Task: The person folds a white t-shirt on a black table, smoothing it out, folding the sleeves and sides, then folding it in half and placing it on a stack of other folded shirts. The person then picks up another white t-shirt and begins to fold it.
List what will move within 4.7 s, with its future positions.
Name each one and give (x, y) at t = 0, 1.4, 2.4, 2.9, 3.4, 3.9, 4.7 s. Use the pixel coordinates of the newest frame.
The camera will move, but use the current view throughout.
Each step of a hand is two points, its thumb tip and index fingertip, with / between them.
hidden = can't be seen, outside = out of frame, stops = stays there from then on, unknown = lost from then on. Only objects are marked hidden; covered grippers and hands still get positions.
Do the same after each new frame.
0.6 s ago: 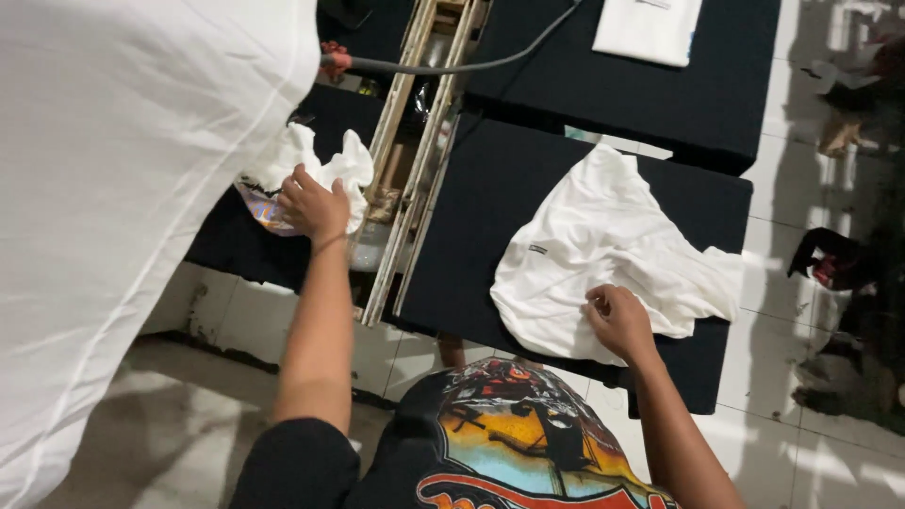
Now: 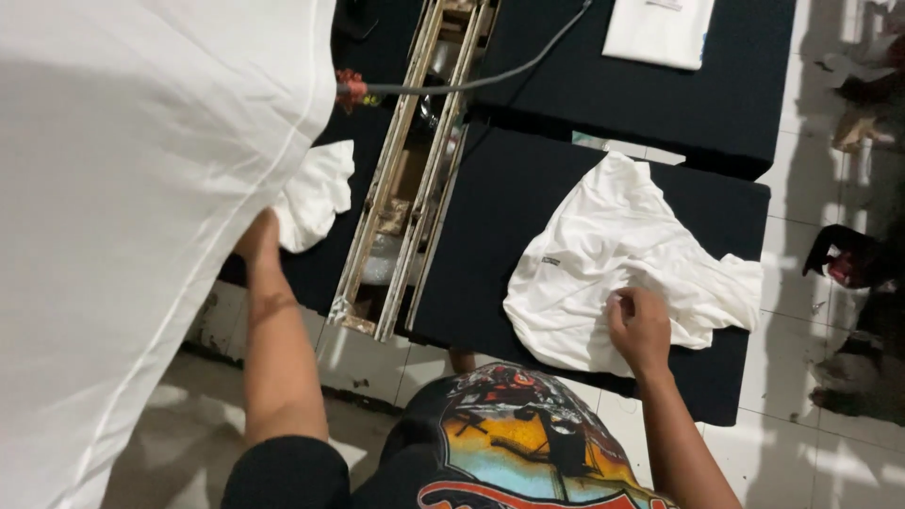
white t-shirt with small black neck print: (622, 269) (622, 269) (628, 275) (627, 276) (605, 283) (609, 289) (669, 306)
left hand: (275, 204)/(251, 210) (390, 27)/outside (549, 287)/(543, 279) (536, 301)/(509, 267) (519, 326)/(508, 326) (520, 319)/(515, 315) (545, 343)/(549, 334)
right hand: (615, 303)/(619, 293) (620, 283)/(667, 264) (632, 288)/(650, 286) (646, 306)/(656, 304) (581, 227)/(562, 199) (597, 211)/(594, 196) (731, 249)/(737, 241)

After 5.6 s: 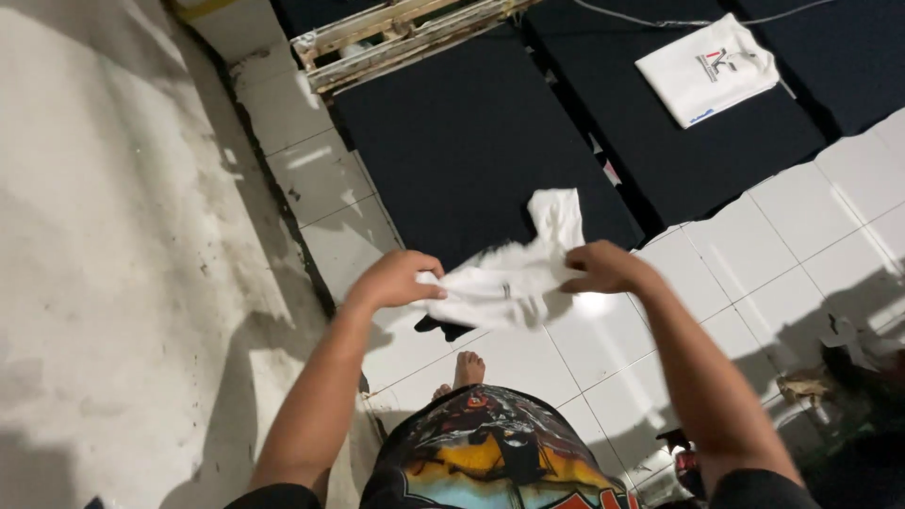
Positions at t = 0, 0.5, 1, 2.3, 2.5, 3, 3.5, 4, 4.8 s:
white t-shirt with small black neck print: (509, 280) (535, 276) (574, 260) (520, 162) (501, 187) (499, 188) (501, 189) (494, 193) (503, 184)
left hand: (443, 291)/(441, 279) (429, 266)/(425, 269) (487, 267)/(483, 278) (366, 113)/(365, 106) (359, 112)/(356, 108) (399, 115)/(392, 112) (416, 117)/(410, 115) (425, 123)/(417, 111) (384, 131)/(378, 135)
right hand: (563, 285)/(575, 274) (649, 231)/(667, 216) (660, 200)/(648, 214) (597, 14)/(588, 13) (531, 35)/(531, 29) (487, 78)/(487, 68) (493, 86)/(487, 80) (430, 111)/(436, 107) (510, 72)/(513, 67)

